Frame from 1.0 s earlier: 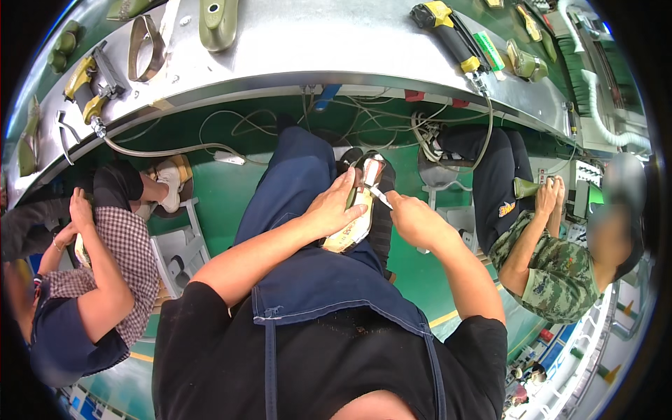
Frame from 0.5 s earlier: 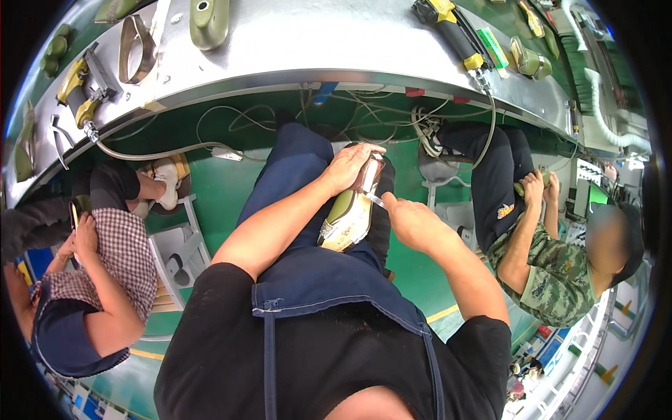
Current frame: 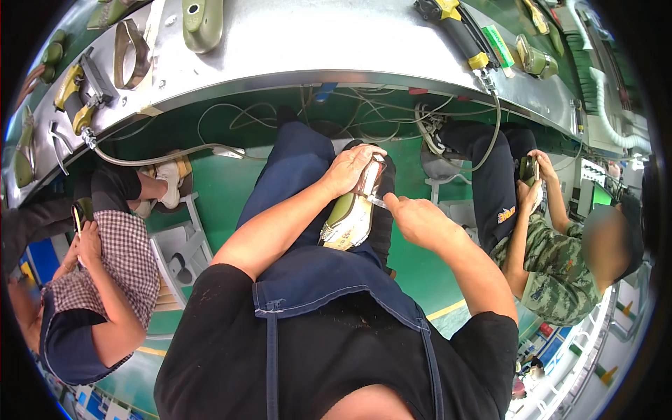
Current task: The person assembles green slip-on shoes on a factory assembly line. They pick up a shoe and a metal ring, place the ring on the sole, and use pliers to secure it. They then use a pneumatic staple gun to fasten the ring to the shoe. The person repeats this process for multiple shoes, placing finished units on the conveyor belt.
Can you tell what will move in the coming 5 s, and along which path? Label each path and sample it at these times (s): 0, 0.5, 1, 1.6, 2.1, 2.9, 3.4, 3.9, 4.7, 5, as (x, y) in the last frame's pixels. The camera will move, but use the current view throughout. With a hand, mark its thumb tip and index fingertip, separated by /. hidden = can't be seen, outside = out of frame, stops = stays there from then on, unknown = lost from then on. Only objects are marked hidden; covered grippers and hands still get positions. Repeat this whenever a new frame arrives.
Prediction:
shoe on green last: (354, 205) (354, 204) (351, 205) (352, 204) (353, 208) (354, 208) (352, 205) (352, 203) (359, 205) (372, 195)
metal pliers with yellow handles: (394, 209) (394, 209) (395, 220) (489, 97) (473, 52) hidden hidden hidden (397, 35) (397, 35)
yellow and black pneumatic staple gun: (457, 29) (457, 29) (457, 29) (457, 29) (455, 40) (420, 222) (409, 208) (465, 70) (450, 31) (450, 31)
left hand: (369, 146)/(384, 156) (371, 151)/(382, 155) (371, 181)/(349, 158) (370, 192)/(353, 177) (372, 196)/(354, 182) (374, 200)/(358, 182) (368, 213)/(356, 180) (370, 209)/(361, 181) (376, 217)/(365, 172) (373, 227)/(370, 148)
right hand: (405, 217)/(399, 208) (402, 217)/(400, 210) (391, 223)/(396, 210) (476, 103)/(483, 88) (459, 61)/(469, 46) (420, 243)/(417, 227) (414, 232)/(411, 216) (452, 90)/(470, 73) (415, 106)/(420, 84) (409, 249)/(400, 189)

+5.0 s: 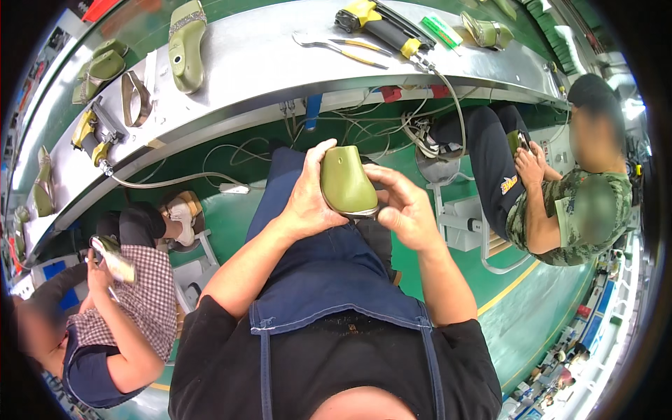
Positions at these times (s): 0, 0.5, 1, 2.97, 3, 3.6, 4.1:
shoe on green last: (348, 184) (354, 222) (352, 228) (324, 214) (324, 215) stops
left hand: (358, 216)/(334, 142) (361, 256)/(346, 191) (358, 260)/(343, 201) (326, 176)/(327, 160) (327, 179)/(327, 160) (332, 193)/(327, 163) (338, 223)/(322, 169)
right hand: (380, 215)/(365, 168) (363, 249)/(357, 182) (360, 240)/(353, 189) (351, 185)/(333, 174) (350, 184)/(333, 174) (336, 195)/(337, 178) (333, 199)/(340, 179)

